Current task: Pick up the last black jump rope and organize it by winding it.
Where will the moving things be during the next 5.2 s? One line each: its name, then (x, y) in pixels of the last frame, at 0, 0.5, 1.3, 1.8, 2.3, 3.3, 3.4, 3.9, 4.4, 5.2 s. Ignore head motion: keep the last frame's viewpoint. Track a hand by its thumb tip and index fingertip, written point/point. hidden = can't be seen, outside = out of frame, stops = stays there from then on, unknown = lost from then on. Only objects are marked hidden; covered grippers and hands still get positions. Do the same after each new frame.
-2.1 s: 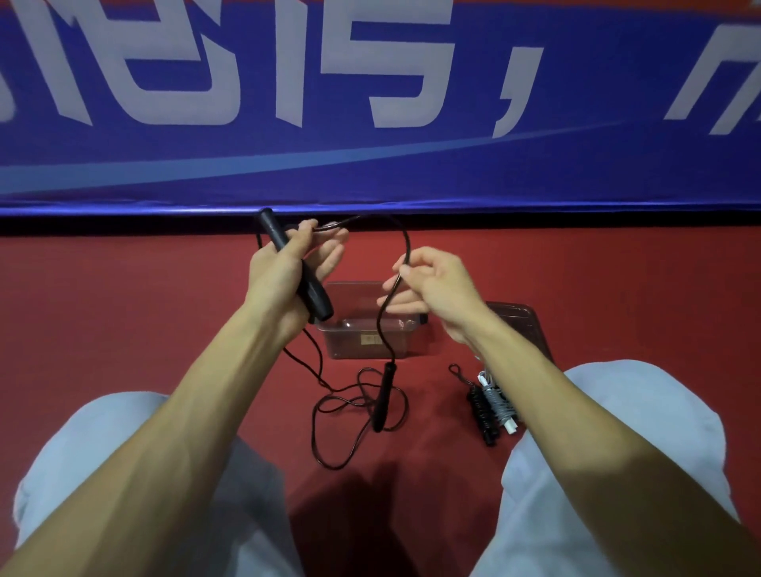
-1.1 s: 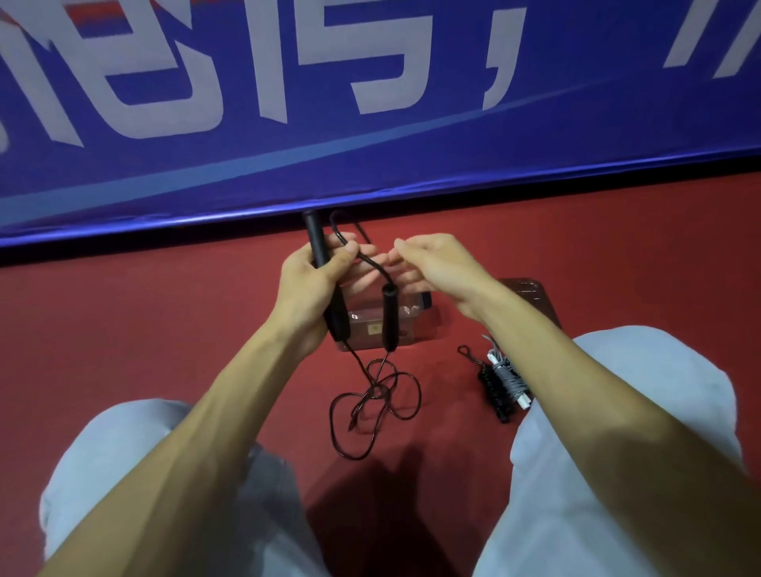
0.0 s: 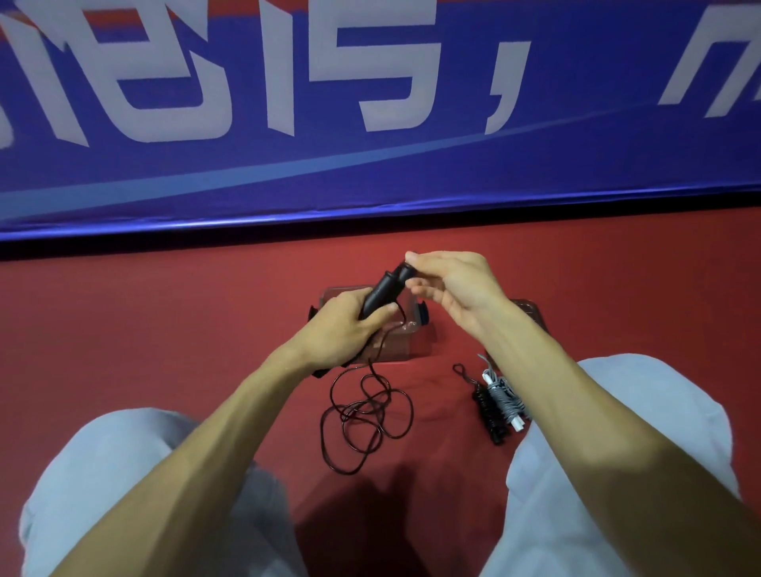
black jump rope with thick handles: (371, 305) (369, 310) (369, 307) (377, 287) (304, 253) (377, 318) (384, 322) (395, 325) (340, 266) (381, 331)
left hand: (394, 307)/(384, 322) (372, 313)/(357, 313) (379, 322)/(372, 322) (390, 290)/(374, 299) (326, 230)/(326, 265) (385, 272)/(366, 339) (387, 273)/(375, 350) (384, 308)/(378, 338) (313, 269)/(333, 289) (375, 291)/(348, 333)
right hand: (405, 260)/(405, 266) (389, 262)/(407, 321) (386, 267)/(409, 297) (426, 220)/(430, 262) (361, 310)/(373, 322) (387, 288)/(414, 274) (386, 291)/(423, 273) (405, 265)/(401, 279) (369, 330)/(376, 342) (377, 297)/(391, 299)

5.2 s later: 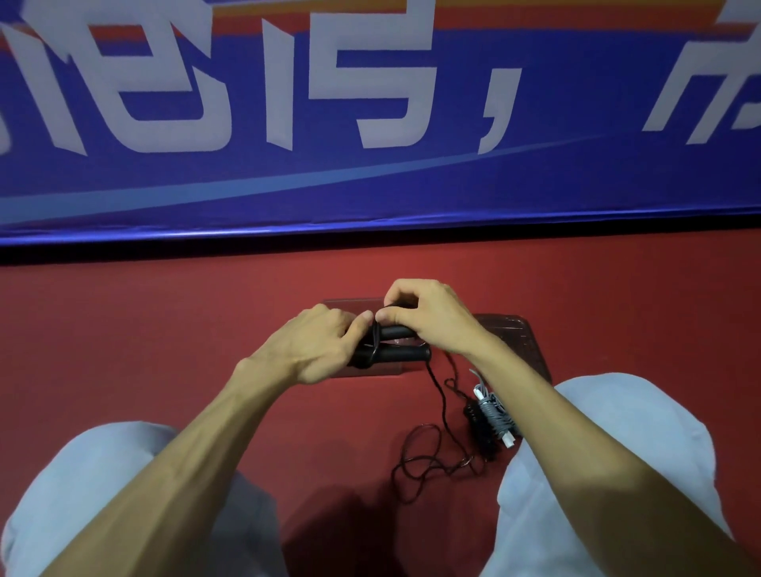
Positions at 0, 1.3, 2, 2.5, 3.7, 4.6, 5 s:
black jump rope with thick handles: (375, 346) (343, 286) (360, 324) (382, 348) (351, 289) (367, 358) (385, 344)
left hand: (369, 307)/(342, 348) (333, 277)/(333, 279) (376, 343)/(374, 324) (403, 383)/(401, 360) (361, 292)/(336, 288) (361, 391)/(362, 363) (397, 368)/(394, 352)
right hand: (371, 313)/(385, 315) (380, 299)/(368, 316) (386, 303)/(376, 301) (369, 322)/(401, 303) (398, 352)/(408, 349) (361, 339)/(394, 311) (387, 296)/(391, 305)

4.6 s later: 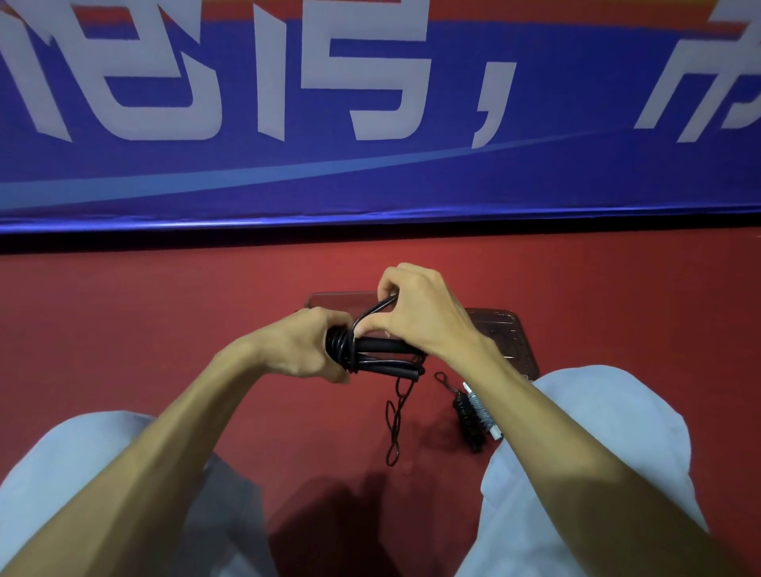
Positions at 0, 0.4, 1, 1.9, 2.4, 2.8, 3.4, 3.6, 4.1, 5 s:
black jump rope with thick handles: (354, 350) (372, 335) (339, 277) (361, 341) (352, 293) (326, 269) (321, 287) (336, 312) (359, 335) (323, 281)
left hand: (348, 382)/(349, 354) (383, 359)/(381, 344) (353, 281)/(338, 274) (385, 374)/(356, 343) (343, 288)/(363, 287) (314, 258)/(337, 238) (345, 296)/(327, 277) (345, 335)/(336, 305) (393, 366)/(347, 343) (324, 251)/(332, 249)
right hand: (348, 331)/(382, 302) (375, 288)/(379, 296) (369, 340)/(381, 351) (361, 320)/(406, 306) (412, 232)/(391, 289) (358, 304)/(361, 326) (373, 320)/(390, 326) (376, 308)/(368, 309) (361, 311)/(392, 298) (366, 316)/(360, 311)

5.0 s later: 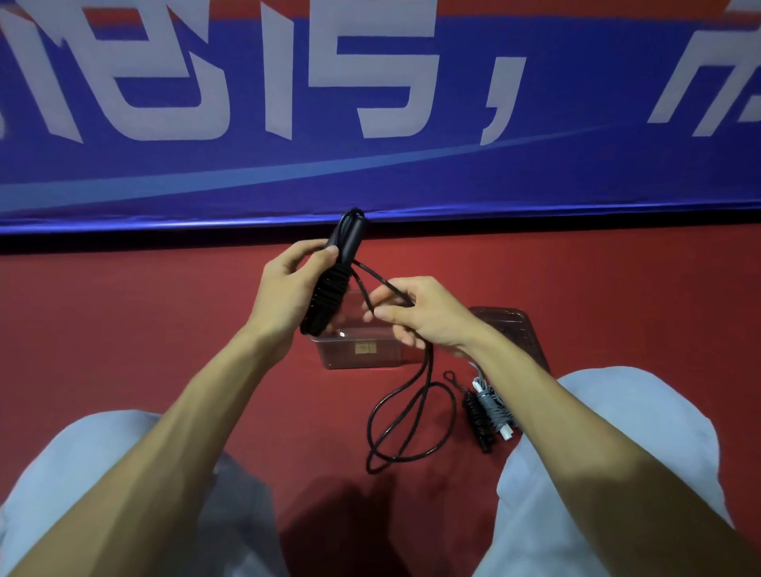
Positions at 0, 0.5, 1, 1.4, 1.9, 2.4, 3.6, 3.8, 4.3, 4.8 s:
black jump rope with thick handles: (333, 280) (320, 290) (369, 337) (375, 346) (357, 303) (330, 282) (361, 330) (347, 310) (327, 293) (340, 302)
left hand: (335, 249)/(342, 248) (343, 304)/(322, 283) (400, 367)/(357, 343) (402, 365)/(369, 356) (356, 286)/(368, 248) (340, 281)/(337, 276) (382, 335)/(374, 341) (362, 283)/(366, 296) (336, 256)/(339, 264) (359, 315)/(348, 287)
right hand: (377, 314)/(371, 310) (391, 307)/(400, 330) (382, 298)/(387, 298) (377, 307)/(405, 294) (392, 292)/(393, 322) (398, 339)/(404, 344) (393, 308)/(407, 310) (384, 316)/(395, 330) (387, 355)/(393, 354) (399, 313)/(381, 313)

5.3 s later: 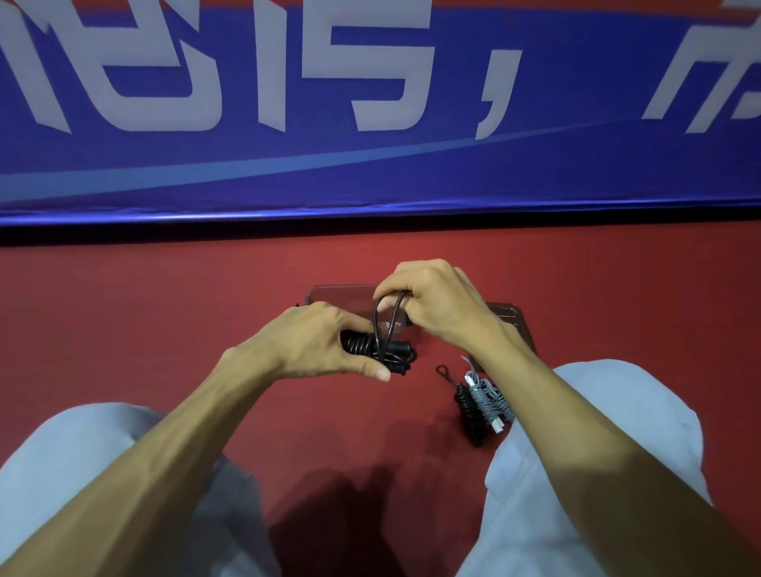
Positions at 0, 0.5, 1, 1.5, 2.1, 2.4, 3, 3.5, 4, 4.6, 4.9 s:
black jump rope with thick handles: (363, 346) (337, 300) (319, 286) (320, 294) (331, 319) (337, 322) (345, 311) (351, 317) (351, 314) (348, 301) (349, 297)
left hand: (394, 378)/(376, 363) (349, 263)/(364, 262) (329, 244)/(340, 245) (332, 259)/(342, 266) (353, 272)/(362, 296) (355, 274)/(370, 281) (353, 269)/(368, 263) (356, 273)/(369, 270) (353, 272)/(364, 271) (361, 274)/(346, 251) (364, 290)/(358, 271)
right hand: (387, 296)/(374, 298) (403, 301)/(397, 302) (368, 297)/(369, 316) (359, 297)/(350, 288) (364, 268)/(363, 270) (362, 266)/(363, 268) (386, 257)/(385, 253) (384, 272)/(383, 280) (375, 274)/(373, 267) (381, 275)/(376, 257) (378, 289)/(376, 279)

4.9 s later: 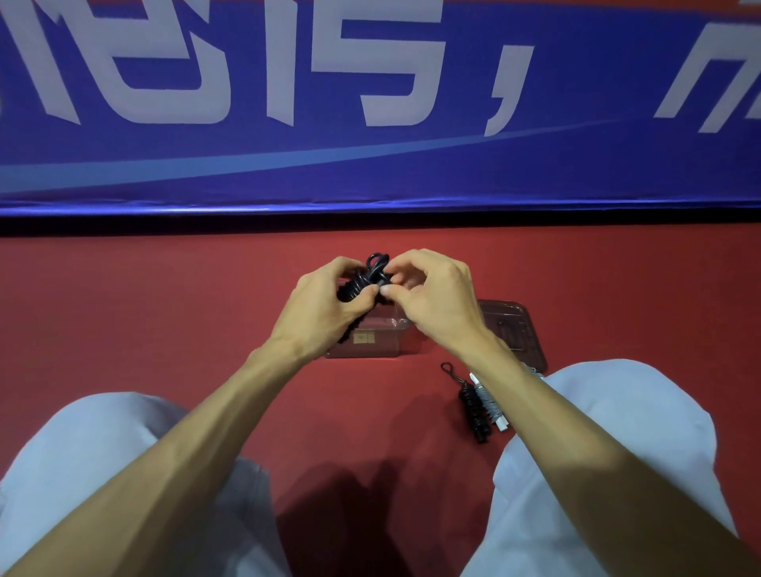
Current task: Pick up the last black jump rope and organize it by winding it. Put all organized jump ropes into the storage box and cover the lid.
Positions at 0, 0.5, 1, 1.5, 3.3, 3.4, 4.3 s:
black jump rope with thick handles: (360, 292) (379, 319) (372, 318) (393, 337) (404, 317) (391, 309) (340, 321)
coiled black jump rope: hidden hidden hidden hidden hidden (470, 336) (358, 321)
left hand: (376, 285)/(369, 266) (386, 328)/(384, 303) (381, 315)/(380, 303) (423, 317)/(412, 306) (412, 306)/(411, 314) (398, 298)/(397, 306) (334, 314)/(334, 321)
right hand: (389, 284)/(387, 274) (390, 287)/(392, 288) (426, 246)/(421, 251) (434, 251)/(429, 257) unknown

